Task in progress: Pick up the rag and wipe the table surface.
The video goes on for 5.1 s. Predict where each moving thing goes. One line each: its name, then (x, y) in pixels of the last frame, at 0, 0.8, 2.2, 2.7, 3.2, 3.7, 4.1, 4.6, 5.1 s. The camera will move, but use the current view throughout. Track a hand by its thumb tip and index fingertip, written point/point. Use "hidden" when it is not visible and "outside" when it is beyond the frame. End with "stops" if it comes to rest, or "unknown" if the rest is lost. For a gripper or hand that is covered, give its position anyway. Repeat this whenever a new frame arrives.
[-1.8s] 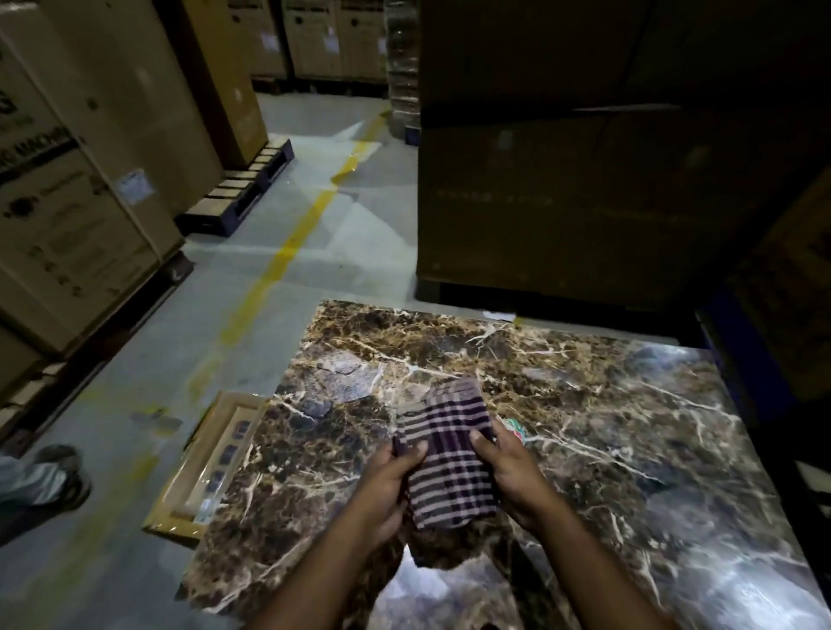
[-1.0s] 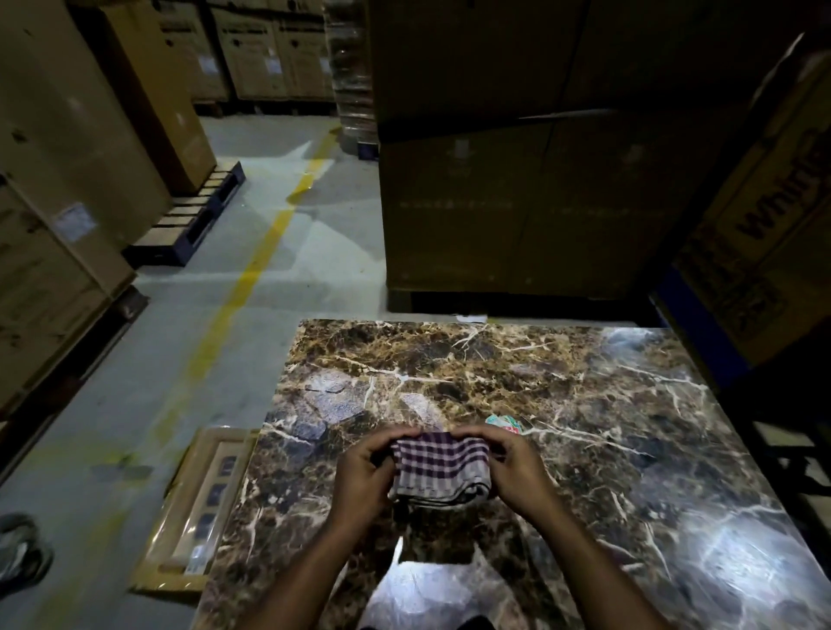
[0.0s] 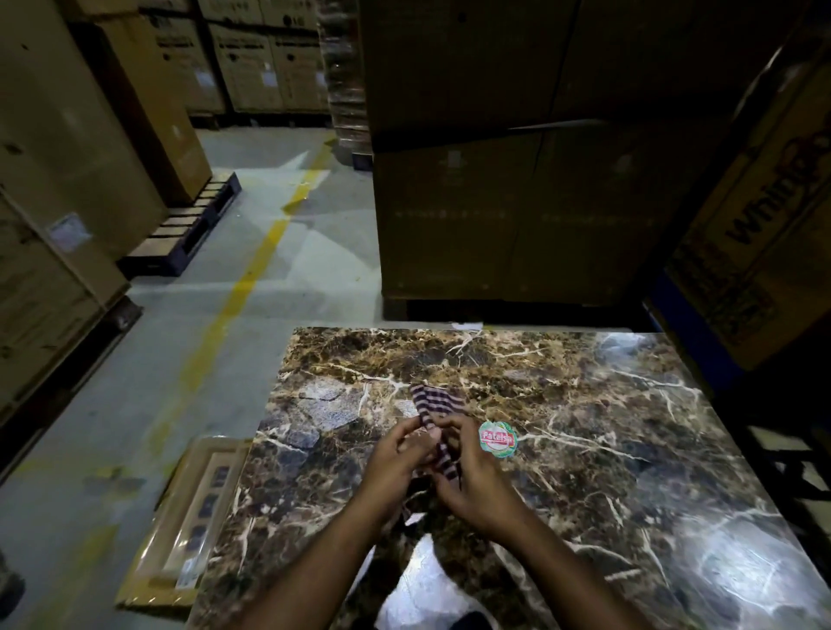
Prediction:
purple and white checkered rag: (440, 426) (420, 464) (341, 378) (334, 347) (322, 347) (315, 350) (331, 355) (302, 391) (288, 485)
left hand: (436, 436)/(434, 422) (390, 454)/(386, 442) (296, 424)/(293, 402) (295, 427)/(292, 399) (296, 422)/(289, 396) (296, 423)/(290, 399) (295, 421)/(289, 396) (280, 413)/(260, 390) (232, 458)/(248, 452)
right hand: (434, 474)/(438, 423) (432, 459)/(439, 440) (317, 373)/(334, 352) (309, 342)/(323, 322) (298, 347)/(306, 325) (289, 353)/(295, 332) (308, 356)/(313, 335) (277, 399)/(277, 377) (254, 497)/(257, 463)

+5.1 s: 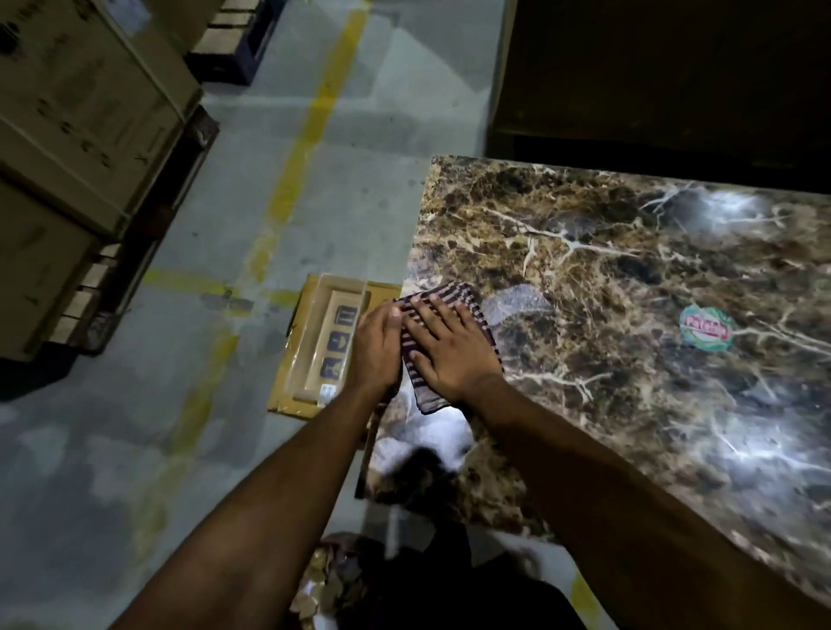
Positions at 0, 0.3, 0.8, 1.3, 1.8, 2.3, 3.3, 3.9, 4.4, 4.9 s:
purple and white checkered rag: (448, 344) (438, 423) (473, 464) (454, 371) (476, 279) (526, 206) (529, 320) (536, 490) (560, 460) (582, 350)
left hand: (394, 309)/(404, 303) (392, 345)/(400, 344) (390, 378)/(394, 355) (405, 322)/(413, 293) (428, 279)/(426, 242) (456, 226)/(453, 194) (474, 312)/(466, 279) (473, 431)/(467, 385) (466, 404)/(455, 361) (483, 339)/(473, 302)
right hand: (414, 352)/(410, 316) (397, 436)/(393, 397) (440, 464)/(440, 415) (423, 362)/(436, 323) (446, 276)/(452, 245) (499, 197)/(507, 170) (498, 313)/(509, 279) (498, 481)/(514, 432) (524, 450)/(540, 405) (552, 337)/(570, 306)

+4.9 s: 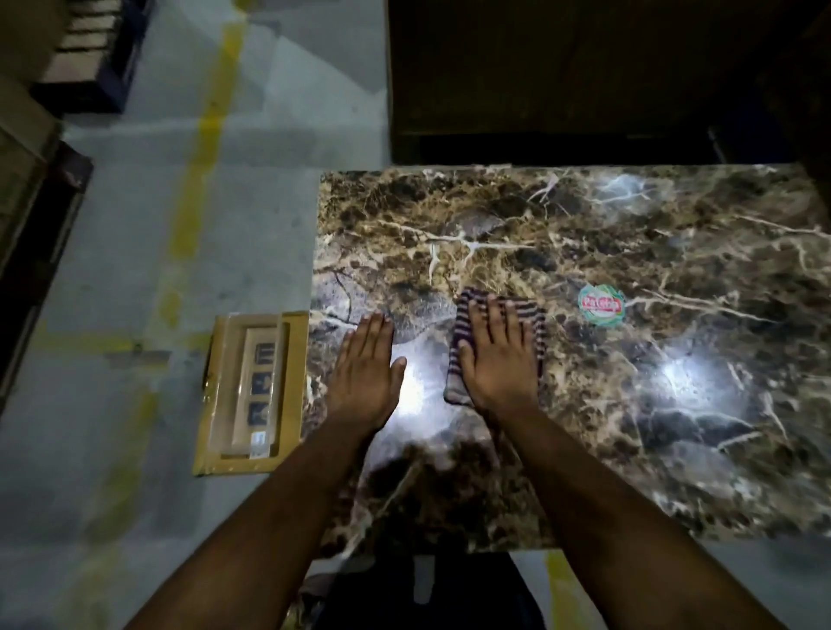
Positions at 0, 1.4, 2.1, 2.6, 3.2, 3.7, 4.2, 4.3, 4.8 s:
purple and white checkered rag: (496, 348) (517, 264) (563, 480) (587, 455) (600, 329) (593, 220) (566, 219) (571, 242) (617, 406)
left hand: (399, 357)/(384, 321) (463, 269)/(448, 240) (475, 458)/(459, 415) (488, 441)/(471, 401) (501, 335)/(486, 307) (505, 249)/(490, 225) (509, 245)/(495, 219) (512, 263)/(499, 236) (526, 410)/(516, 373)
right hand: (466, 341)/(479, 306) (488, 260)/(490, 229) (527, 478)/(532, 428) (551, 451)/(557, 402) (564, 323)/(576, 286) (562, 215)/(568, 185) (534, 215)/(536, 185) (537, 241)/(540, 209) (577, 403)/(585, 358)

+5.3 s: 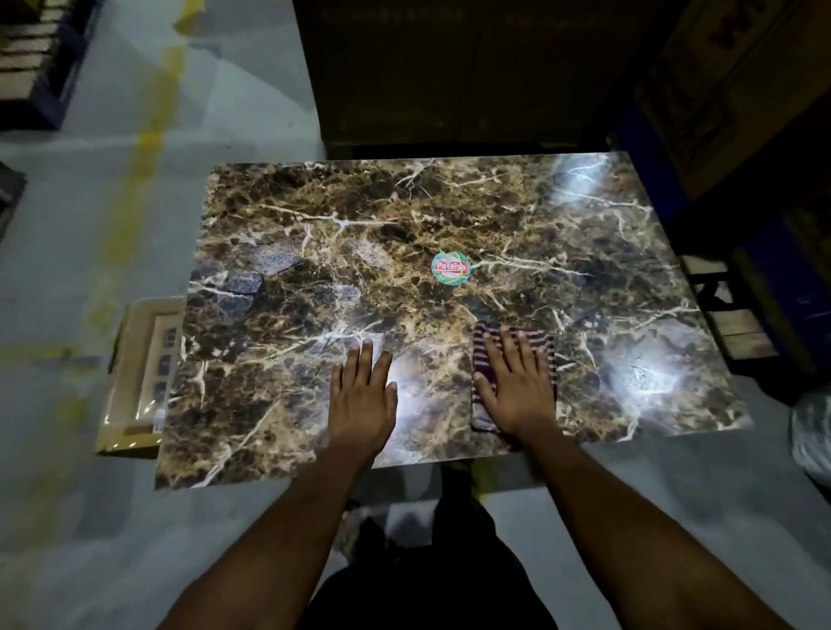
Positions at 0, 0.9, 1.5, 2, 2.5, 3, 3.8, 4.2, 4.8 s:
purple and white checkered rag: (514, 378) (536, 273) (502, 190) (495, 202) (531, 315) (599, 379) (582, 310) (567, 236) (560, 185)
left hand: (391, 383)/(384, 352) (462, 273)/(450, 248) (453, 203)/(441, 182) (455, 207)/(444, 190) (472, 318)/(464, 291) (492, 390)/(481, 357) (502, 309)/(487, 281) (503, 253)/(488, 232) (506, 203)/(496, 182)
right hand: (480, 375)/(492, 339) (505, 269)/(513, 242) (474, 186)/(479, 162) (467, 200)/(469, 174) (498, 318)/(501, 283) (565, 375)/(572, 338) (551, 310)/(552, 277) (538, 233)/(542, 206) (534, 181)/(536, 158)

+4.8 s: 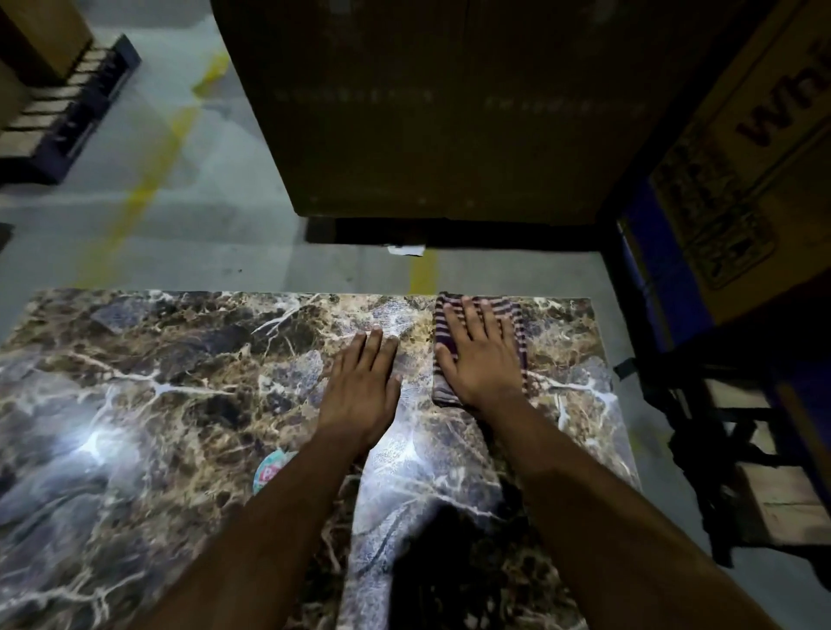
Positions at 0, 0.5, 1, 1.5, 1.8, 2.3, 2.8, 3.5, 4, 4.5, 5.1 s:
purple and white checkered rag: (480, 349) (483, 435) outside outside outside (613, 533) (583, 405) (574, 362) (621, 585) outside outside
left hand: (395, 374)/(388, 338) (400, 468)/(393, 422) outside/(390, 625) outside outside/(440, 572) (482, 498)/(462, 446) (482, 403)/(468, 363) (504, 385)/(491, 348) (500, 584)/(491, 524) outside outside
right hand: (440, 344)/(452, 305) (438, 437)/(447, 386) outside/(472, 621) outside/(533, 608) outside/(585, 604) (563, 524)/(577, 466) (540, 399)/(551, 354) (534, 355)/(546, 316) (566, 569)/(584, 507) outside outside

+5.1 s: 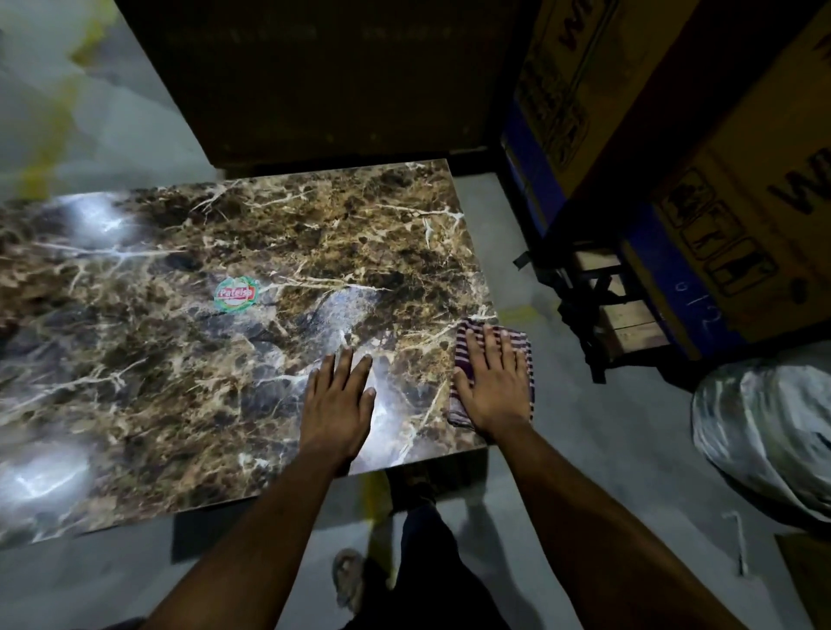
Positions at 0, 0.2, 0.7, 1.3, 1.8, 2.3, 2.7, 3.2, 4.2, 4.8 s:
purple and white checkered rag: (492, 374) (479, 328) (446, 215) (386, 186) (255, 201) (70, 217) outside outside outside outside
left hand: (369, 386)/(364, 356) (369, 344)/(364, 316) (362, 252)/(349, 228) (331, 246)/(317, 224) (193, 289)/(181, 268) (48, 328)/(40, 303) outside outside outside outside
right hand: (459, 369)/(475, 332) (449, 323)/(461, 291) (419, 212)/(428, 187) (355, 184)/(356, 162) (218, 205)/(221, 177) (22, 225)/(33, 198) outside outside outside outside

